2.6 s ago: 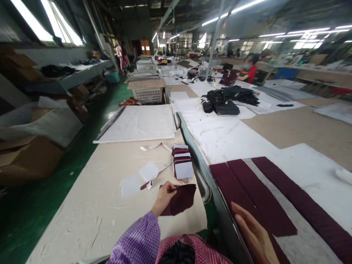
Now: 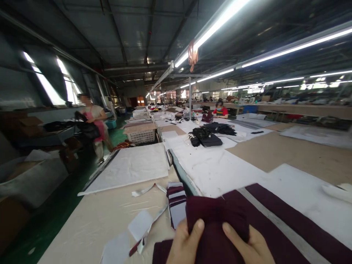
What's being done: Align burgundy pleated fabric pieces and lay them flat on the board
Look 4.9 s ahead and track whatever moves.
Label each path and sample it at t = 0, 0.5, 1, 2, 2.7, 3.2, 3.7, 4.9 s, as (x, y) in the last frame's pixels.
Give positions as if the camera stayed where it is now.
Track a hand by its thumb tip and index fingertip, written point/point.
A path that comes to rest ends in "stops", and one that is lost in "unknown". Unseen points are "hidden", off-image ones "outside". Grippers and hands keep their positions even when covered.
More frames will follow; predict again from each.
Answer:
stack of burgundy fabric pieces: (216, 229) (209, 232) (210, 240) (213, 251) (213, 255) (214, 257) (211, 250) (209, 237)
left hand: (206, 221)/(209, 216) (200, 212)/(203, 208) (199, 221)/(203, 216) (202, 233)/(204, 226) (202, 238)/(201, 223) (203, 240)/(203, 229) (202, 235)/(202, 225) (198, 222)/(196, 217)
right hand: (222, 219)/(217, 219) (227, 210)/(229, 194) (227, 221)/(224, 212) (231, 232)/(232, 218) (244, 234)/(243, 220) (240, 228)/(238, 223) (236, 229)/(235, 226) (221, 228)/(215, 219)

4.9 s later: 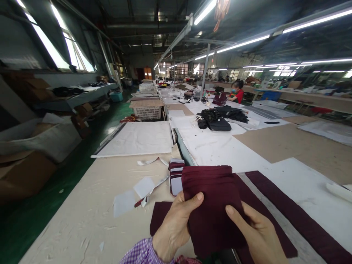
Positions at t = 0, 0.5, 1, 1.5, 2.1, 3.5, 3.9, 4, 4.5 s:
stack of burgundy fabric pieces: (213, 209) (211, 209) (215, 211) (220, 214) (212, 206) (205, 206) (206, 206) (207, 205) (207, 209)
left hand: (204, 195)/(202, 191) (206, 199)/(207, 189) (207, 197)/(208, 193) (219, 208)/(223, 198) (210, 202)/(215, 196) (201, 198)/(203, 192) (201, 196)/(203, 193) (197, 189)/(202, 186) (179, 178)/(197, 176)
right hand: (226, 204)/(219, 196) (225, 207)/(219, 196) (228, 210)/(221, 198) (224, 206)/(223, 196) (218, 201)/(218, 194) (223, 195)/(224, 182) (221, 202)/(213, 186) stops

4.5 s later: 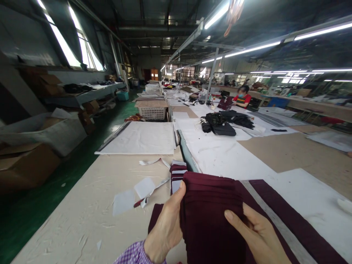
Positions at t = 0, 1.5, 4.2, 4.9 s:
stack of burgundy fabric pieces: (212, 218) (206, 213) (210, 224) (212, 222)
left hand: (183, 182)/(202, 182) (199, 202)/(200, 193) (183, 177)/(198, 178) (179, 186)/(195, 179)
right hand: (226, 210)/(218, 193) (222, 211)/(213, 200) (225, 225)/(217, 207) (227, 218)/(218, 206)

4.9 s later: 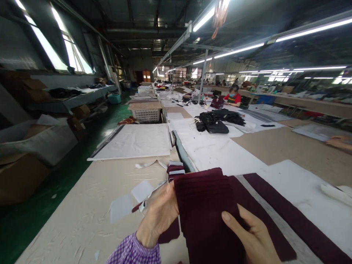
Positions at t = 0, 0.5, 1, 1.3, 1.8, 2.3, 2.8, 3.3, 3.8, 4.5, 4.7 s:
stack of burgundy fabric pieces: (208, 216) (217, 203) (280, 250) outside outside (288, 254) (290, 256) (286, 255) (285, 254) (287, 257) (286, 258)
left hand: (175, 185)/(189, 177) (210, 202)/(208, 192) (238, 210)/(237, 199) (244, 221)/(245, 221) (253, 236)/(264, 235) (252, 235)/(262, 235) (252, 235)/(263, 234) (253, 236)/(263, 234) (252, 231)/(261, 227) (265, 246)/(277, 243) (266, 246)/(277, 244)
right hand: (222, 211)/(213, 201) (230, 209)/(225, 196) (310, 247)/(297, 247) outside (298, 243)/(295, 246) (285, 237)/(287, 242) (285, 238)/(286, 243) (282, 238)/(286, 243) (283, 238)/(285, 240) (284, 239)/(287, 241) (286, 240)/(290, 240)

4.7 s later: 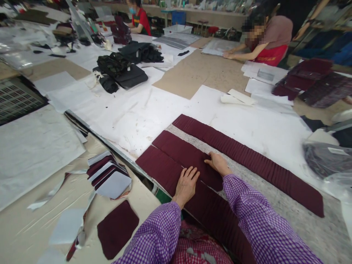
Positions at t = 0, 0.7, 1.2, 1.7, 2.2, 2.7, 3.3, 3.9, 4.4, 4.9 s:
left hand: (195, 181)/(201, 172) (191, 178)/(197, 167) (191, 179)/(199, 171) (192, 180)/(200, 173) (193, 180)/(199, 173) (193, 180)/(200, 172) (193, 180)/(199, 173) (193, 180)/(199, 173) (193, 180)/(199, 174) (193, 179)/(198, 168)
right hand: (207, 159)/(209, 156) (212, 160)/(214, 157) (203, 164)/(203, 161) (207, 171)/(214, 161) (192, 163)/(194, 154) (195, 161)/(196, 151) (205, 155)/(205, 152) (204, 157)/(204, 155) (217, 166)/(220, 166) (218, 167)/(221, 168)

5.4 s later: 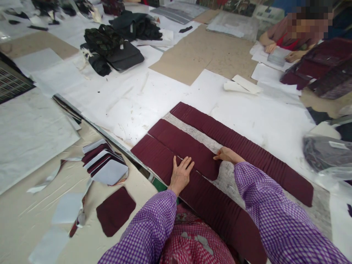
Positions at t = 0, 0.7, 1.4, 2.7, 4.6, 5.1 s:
stack of burgundy fabric pieces: (206, 161) (206, 162) (207, 163) (208, 163) (191, 155) (191, 155)
left hand: (188, 170)/(195, 162) (188, 170)/(197, 161) (189, 170)/(197, 163) (189, 170)/(196, 163) (164, 177)/(169, 168) (95, 221)/(90, 220)

